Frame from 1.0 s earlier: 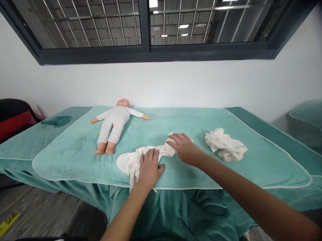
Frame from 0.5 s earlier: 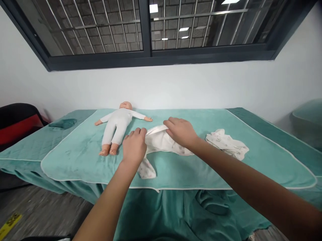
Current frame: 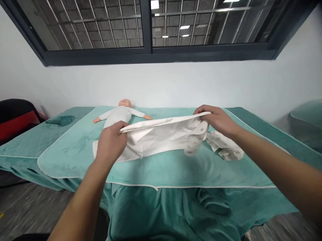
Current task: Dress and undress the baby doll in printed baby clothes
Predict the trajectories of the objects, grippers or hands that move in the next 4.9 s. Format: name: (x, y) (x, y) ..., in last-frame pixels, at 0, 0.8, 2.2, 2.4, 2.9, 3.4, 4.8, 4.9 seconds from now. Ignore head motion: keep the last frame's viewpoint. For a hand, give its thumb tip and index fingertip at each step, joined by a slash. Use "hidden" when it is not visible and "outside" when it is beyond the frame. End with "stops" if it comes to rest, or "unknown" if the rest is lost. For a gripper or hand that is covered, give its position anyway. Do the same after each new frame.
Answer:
white printed baby shirt: (161, 136) (169, 152) (163, 135) (162, 135) (162, 136) (162, 138) (163, 134) (164, 135)
right hand: (201, 117)/(196, 117) (195, 129)/(194, 130) (167, 123)/(170, 116) (166, 123)/(170, 116) (163, 124)/(169, 120) (160, 127)/(159, 124) (170, 153)/(167, 147) (179, 148)/(176, 146)

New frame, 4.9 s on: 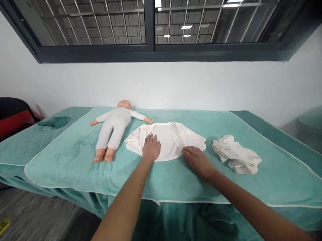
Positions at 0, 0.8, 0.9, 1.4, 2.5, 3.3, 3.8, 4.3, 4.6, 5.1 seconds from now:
right hand: (184, 157)/(180, 154) (199, 137)/(199, 136) (198, 136)/(201, 138) (205, 120)/(206, 122) (208, 126)/(210, 124) (206, 127)/(208, 129) unknown

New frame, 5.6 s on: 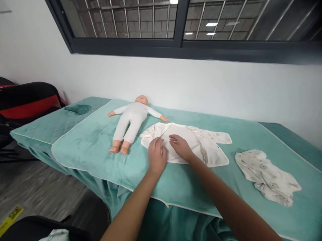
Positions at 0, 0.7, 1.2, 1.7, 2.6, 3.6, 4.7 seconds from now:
white printed baby shirt: (187, 141) (188, 143) (189, 145) (191, 145) (192, 144) (187, 148) (184, 141)
left hand: (161, 146)/(162, 139) (164, 155)/(168, 155) (149, 138)/(150, 130) (146, 131)/(150, 126) (158, 138)/(156, 141) (164, 161)/(163, 161) (163, 162)/(169, 157)
right hand: (171, 141)/(167, 137) (162, 135)/(161, 130) unknown

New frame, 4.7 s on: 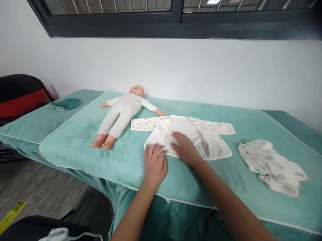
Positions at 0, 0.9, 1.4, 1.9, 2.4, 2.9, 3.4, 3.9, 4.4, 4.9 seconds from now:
white printed baby shirt: (184, 134) (182, 135) (177, 140) (177, 140) (177, 140) (177, 140) (177, 140) (150, 143) (162, 143) (165, 143)
baby doll: (125, 108) (125, 108) (125, 108) (122, 108) (128, 108) (179, 124) (191, 132) (185, 137) stops
left hand: (162, 158)/(168, 152) (159, 156)/(161, 155) (121, 129)/(123, 125) (115, 114)/(115, 115) (119, 108)/(125, 109) (176, 135)/(169, 125) (179, 139)/(177, 137) (164, 137)/(166, 134) (152, 122)/(152, 122) (163, 126)/(164, 128)
right hand: (173, 143)/(171, 136) (208, 162)/(206, 164) (193, 142)/(191, 145) (133, 97)/(139, 100) (135, 94)/(136, 98) (178, 100)/(174, 104) (184, 108)/(189, 104) (159, 125)/(157, 123) (161, 120)/(167, 123) (175, 111)/(173, 111)

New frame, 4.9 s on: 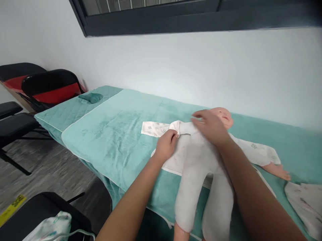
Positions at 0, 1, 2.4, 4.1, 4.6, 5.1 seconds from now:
white printed baby shirt: (176, 154) (226, 168) (190, 145) (191, 139) hidden hidden
baby doll: (204, 155) (202, 153) (208, 159) (195, 147) (189, 147) (187, 141)
left hand: (177, 135)/(178, 138) (191, 128)/(194, 130) (209, 187)/(209, 165) (235, 147)/(237, 145) (215, 126)/(221, 126) (214, 131)/(216, 126)
right hand: (195, 120)/(193, 119) (210, 126)/(204, 129) (197, 139)/(195, 133) unknown

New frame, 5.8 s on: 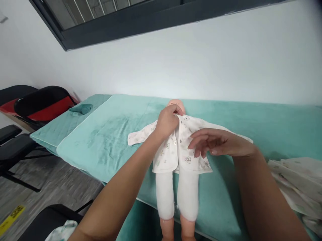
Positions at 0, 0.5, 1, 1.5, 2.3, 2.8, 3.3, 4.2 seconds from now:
white printed baby shirt: (182, 146) (179, 145) (179, 145) (179, 145) (178, 146) (174, 138) (176, 125) (176, 129)
baby doll: (179, 151) (179, 150) (179, 151) (179, 151) (179, 151) (178, 144) (177, 131) (176, 137)
left hand: (174, 119)/(182, 117) (171, 126)/(176, 122) (152, 140)/(155, 130) (134, 138)/(136, 128) (143, 148)/(147, 142) (167, 149)/(166, 134) (166, 134)/(165, 126) (163, 187)/(166, 175)
right hand: (208, 152)/(191, 137) (190, 126)/(186, 118) (186, 128)/(182, 121) (184, 131)/(179, 122) (204, 141)/(203, 146) (193, 157)/(196, 145) (193, 142)/(195, 131) (299, 211)/(295, 210)

